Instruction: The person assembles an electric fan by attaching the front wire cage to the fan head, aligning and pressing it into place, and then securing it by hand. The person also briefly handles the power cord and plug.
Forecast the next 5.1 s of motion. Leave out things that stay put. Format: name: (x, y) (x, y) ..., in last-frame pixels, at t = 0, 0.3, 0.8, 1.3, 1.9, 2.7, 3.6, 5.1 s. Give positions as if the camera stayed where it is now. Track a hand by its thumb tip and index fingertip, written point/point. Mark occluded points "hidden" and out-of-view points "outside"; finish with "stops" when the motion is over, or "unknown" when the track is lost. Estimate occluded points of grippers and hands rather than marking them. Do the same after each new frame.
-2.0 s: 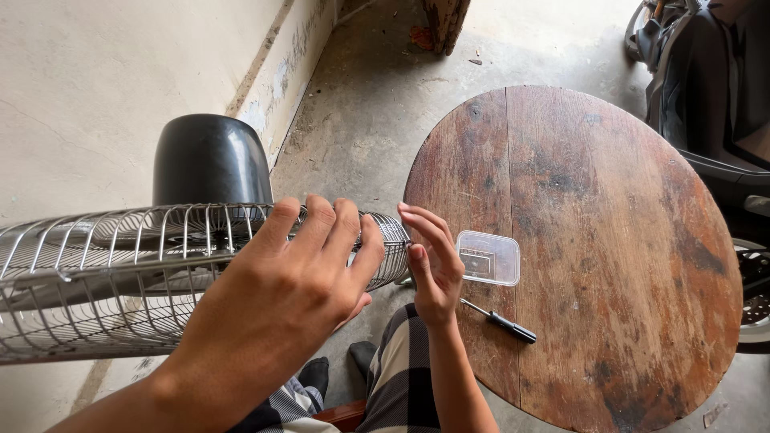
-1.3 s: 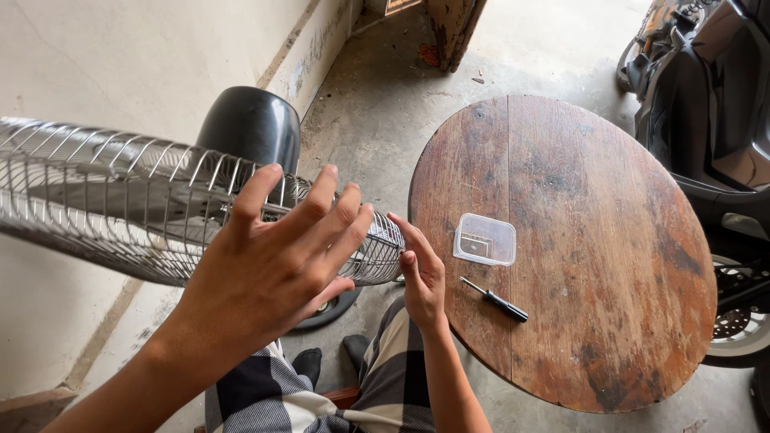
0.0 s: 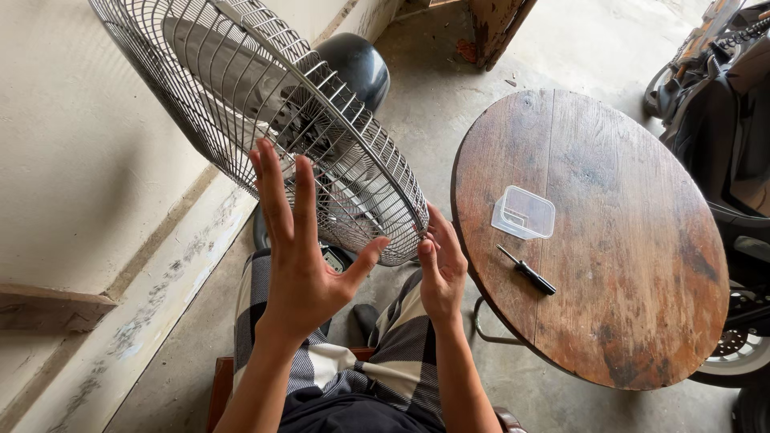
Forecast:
black standing fan with wire cage: (295, 126) (293, 122) (289, 118) (285, 116) (280, 117) (282, 118) (280, 109) (278, 114)
left hand: (386, 240)/(302, 166) (392, 238)/(293, 167) (393, 243)/(304, 185) (402, 256)/(312, 193) (395, 253)/(306, 193) (390, 252)/(306, 192) (371, 218)/(388, 191) (386, 221)/(400, 211)
right hand: (424, 244)/(430, 206) (421, 245)/(427, 206) (422, 237)/(422, 201) (422, 232)/(420, 199) (419, 241)/(419, 203) (419, 236)/(419, 203) (408, 228)/(415, 204) (409, 221)/(423, 220)

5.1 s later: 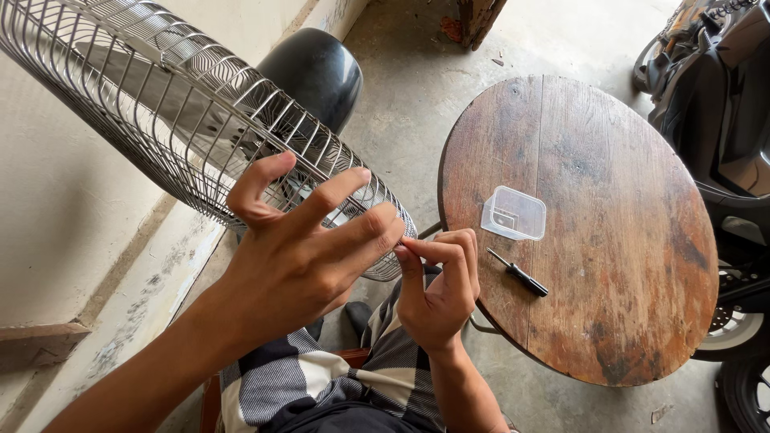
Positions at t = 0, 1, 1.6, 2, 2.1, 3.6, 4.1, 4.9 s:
black standing fan with wire cage: (247, 138) (247, 138) (252, 144) (248, 138) (250, 138) (255, 151) (246, 153) (235, 150)
left hand: (373, 245)/(387, 235) (363, 276)/(349, 260) (346, 277)/(308, 253) (345, 226)/(285, 166) (342, 214)/(280, 147) (360, 275)/(321, 257) (360, 268)/(328, 253) (340, 251)/(344, 236)
right hand: (398, 243)/(411, 242) (406, 264)/(411, 218) (427, 293)/(417, 204) (443, 246)/(354, 153) (438, 233)/(347, 150) (427, 237)/(405, 208) (410, 245)/(401, 219) (412, 239)/(397, 216)

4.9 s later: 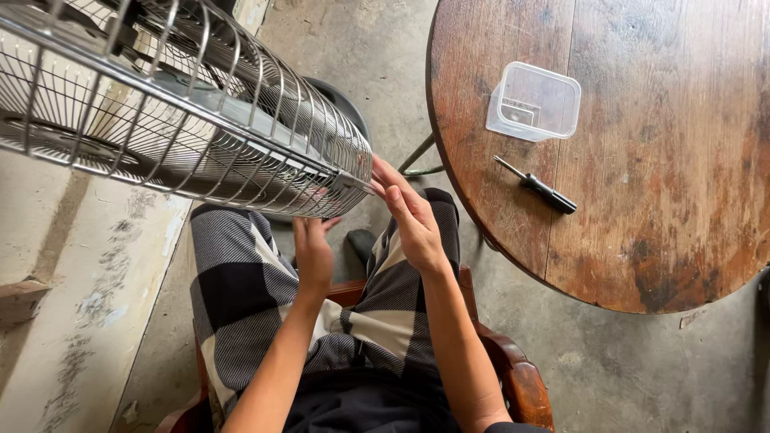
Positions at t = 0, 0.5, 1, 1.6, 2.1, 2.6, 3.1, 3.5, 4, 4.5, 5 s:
black standing fan with wire cage: (120, 84) (128, 75) (138, 72) (157, 92) (160, 102) (164, 103) (157, 102) (167, 101) (189, 106) (187, 111) (193, 111)
left hand: (312, 206)/(319, 185) (311, 179)/(334, 161) (328, 177)/(343, 166) (319, 179)/(331, 168) (320, 178)/(329, 168) (319, 176)/(333, 167) (306, 173)/(328, 164) (299, 173)/(322, 160) (301, 172)/(325, 165) (295, 179)/(318, 168) (298, 171)/(327, 173)
right hand: (393, 190)/(374, 157) (400, 182)/(378, 157) (395, 181)/(373, 166) (383, 179)/(362, 172) (379, 180)/(358, 171) (378, 183)/(357, 171) (360, 188)/(350, 175) (363, 188)/(359, 165) (359, 179)/(362, 161) stops

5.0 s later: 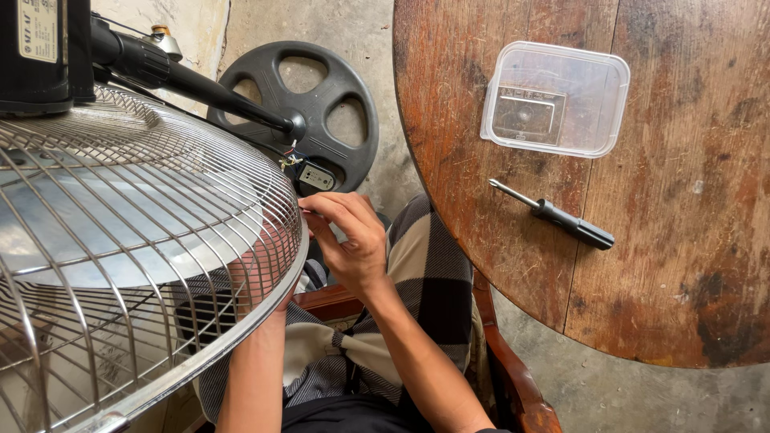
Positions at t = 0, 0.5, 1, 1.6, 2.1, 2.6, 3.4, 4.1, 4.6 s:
black standing fan with wire cage: (30, 198) (33, 202) outside hidden hidden hidden hidden outside outside
left hand: (236, 209)/(273, 205) (224, 224)/(244, 216) (185, 268)/(193, 254) unknown
right hand: (307, 214)/(306, 200) (307, 229)/(304, 209) (282, 299)/(284, 248) outside unknown

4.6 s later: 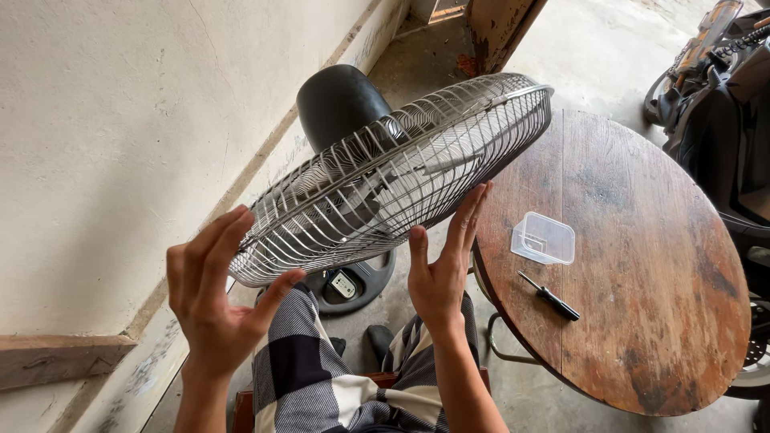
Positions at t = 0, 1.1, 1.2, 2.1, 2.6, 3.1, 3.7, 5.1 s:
black standing fan with wire cage: (379, 174) (415, 160) (415, 160) (422, 147) (426, 142) (427, 143) (425, 143) (420, 141)
left hand: (301, 274)/(247, 221) (386, 296)/(382, 258) (387, 290)/(390, 257) (399, 273)/(411, 246) (407, 281)/(416, 248) (419, 287)/(426, 247) (429, 270)/(424, 245) (424, 268)/(419, 246)
right hand: (413, 226)/(480, 188) (417, 269)/(462, 220) (419, 269)/(463, 221) (412, 276)/(457, 244) (417, 278)/(440, 254) (424, 280)/(448, 255) (421, 281)/(442, 253) (410, 281)/(435, 255)

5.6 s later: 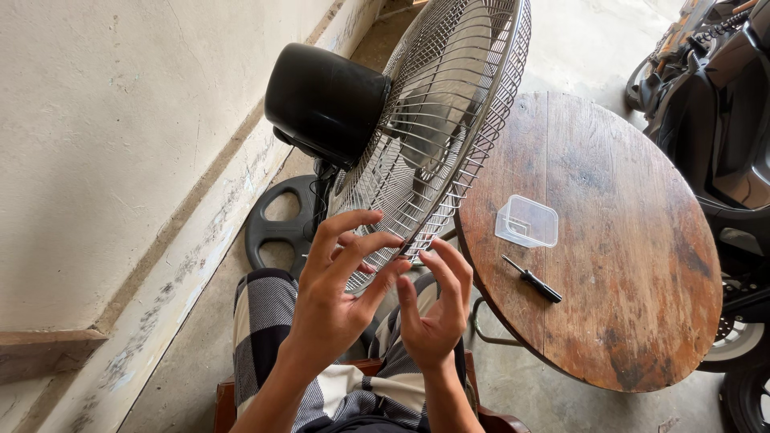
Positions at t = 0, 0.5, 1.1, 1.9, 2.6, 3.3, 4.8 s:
black standing fan with wire cage: (409, 130) (405, 151) (377, 150) (355, 138) (353, 149) (354, 160) (340, 147)
left hand: (406, 273)/(398, 245) (359, 271)/(349, 248) (257, 251)/(257, 235) (175, 212)/(184, 182) (380, 185)/(365, 124) (334, 211)/(318, 158) (373, 205)/(371, 157)
right hand: (399, 276)/(424, 253) (398, 253)/(425, 209) (360, 244)/(359, 205) (426, 191)/(455, 119) (478, 168)/(495, 98) (466, 216)/(500, 188) (473, 201)/(510, 146)

